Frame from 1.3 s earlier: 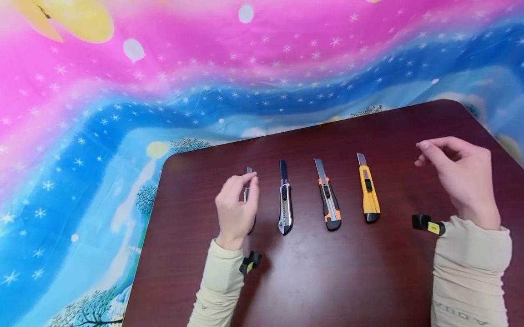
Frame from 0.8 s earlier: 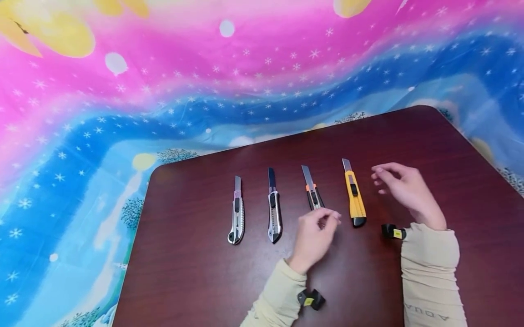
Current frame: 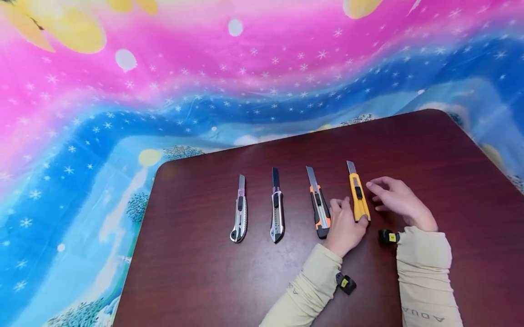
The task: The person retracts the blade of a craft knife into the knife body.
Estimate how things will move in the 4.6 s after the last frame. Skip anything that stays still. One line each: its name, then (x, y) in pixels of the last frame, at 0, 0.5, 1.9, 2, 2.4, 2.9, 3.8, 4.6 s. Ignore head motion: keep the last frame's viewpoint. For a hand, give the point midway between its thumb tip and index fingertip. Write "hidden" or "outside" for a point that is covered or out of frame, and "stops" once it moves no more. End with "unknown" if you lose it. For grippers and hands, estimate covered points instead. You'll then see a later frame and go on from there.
yellow craft knife: (359, 195) (358, 195) (351, 190) (344, 190) (319, 193) (309, 199) (306, 196) (304, 196)
left hand: (362, 206) (366, 208) (360, 213) (354, 214) (327, 218) (318, 219) stops
right hand: (372, 184) (365, 186) (355, 179) (347, 179) (315, 186) (300, 192) (298, 190) (296, 191)

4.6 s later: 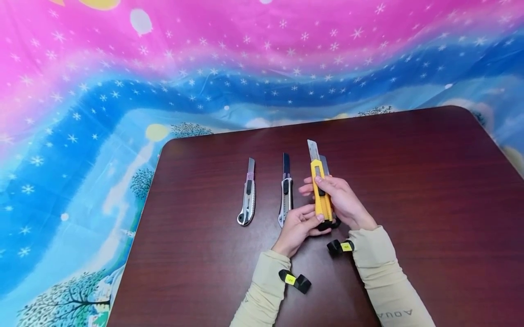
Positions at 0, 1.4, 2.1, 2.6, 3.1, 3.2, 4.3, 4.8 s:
right hand: (312, 181) (312, 182) (323, 176) (320, 176) (319, 175) stops

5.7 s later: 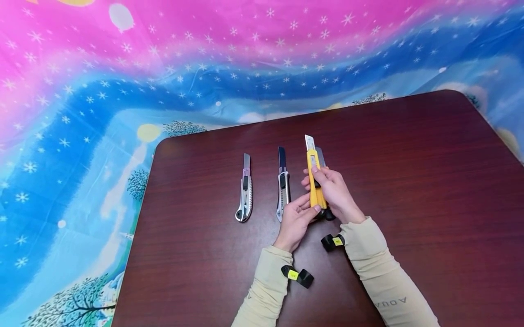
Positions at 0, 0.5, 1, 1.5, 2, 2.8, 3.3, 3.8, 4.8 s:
left hand: (323, 200) (321, 199) (321, 199) (321, 199) (320, 198) (320, 198) (319, 198) (313, 193) (317, 194)
right hand: (311, 170) (309, 170) (306, 173) (305, 173) (305, 172) (306, 173) (307, 175) (305, 180) (310, 181)

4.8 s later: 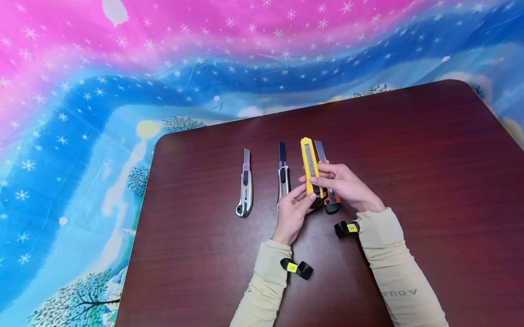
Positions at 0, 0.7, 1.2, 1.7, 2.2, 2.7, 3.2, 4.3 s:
yellow craft knife: (312, 170) (341, 155) (386, 148) (381, 160) (372, 167) stops
left hand: (318, 189) (322, 194) (327, 196) (333, 188) (334, 189) (335, 190) (335, 191) (341, 191)
right hand: (310, 175) (338, 158) (385, 149) (384, 156) (374, 166) (373, 172) (380, 169) (366, 172)

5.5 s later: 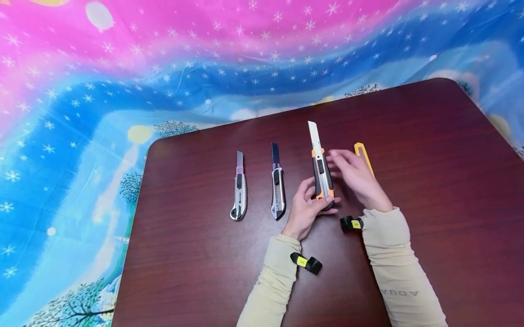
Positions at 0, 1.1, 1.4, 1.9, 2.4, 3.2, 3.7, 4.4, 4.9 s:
right hand: (333, 152) (320, 161) (319, 161) (319, 160) (319, 160) stops

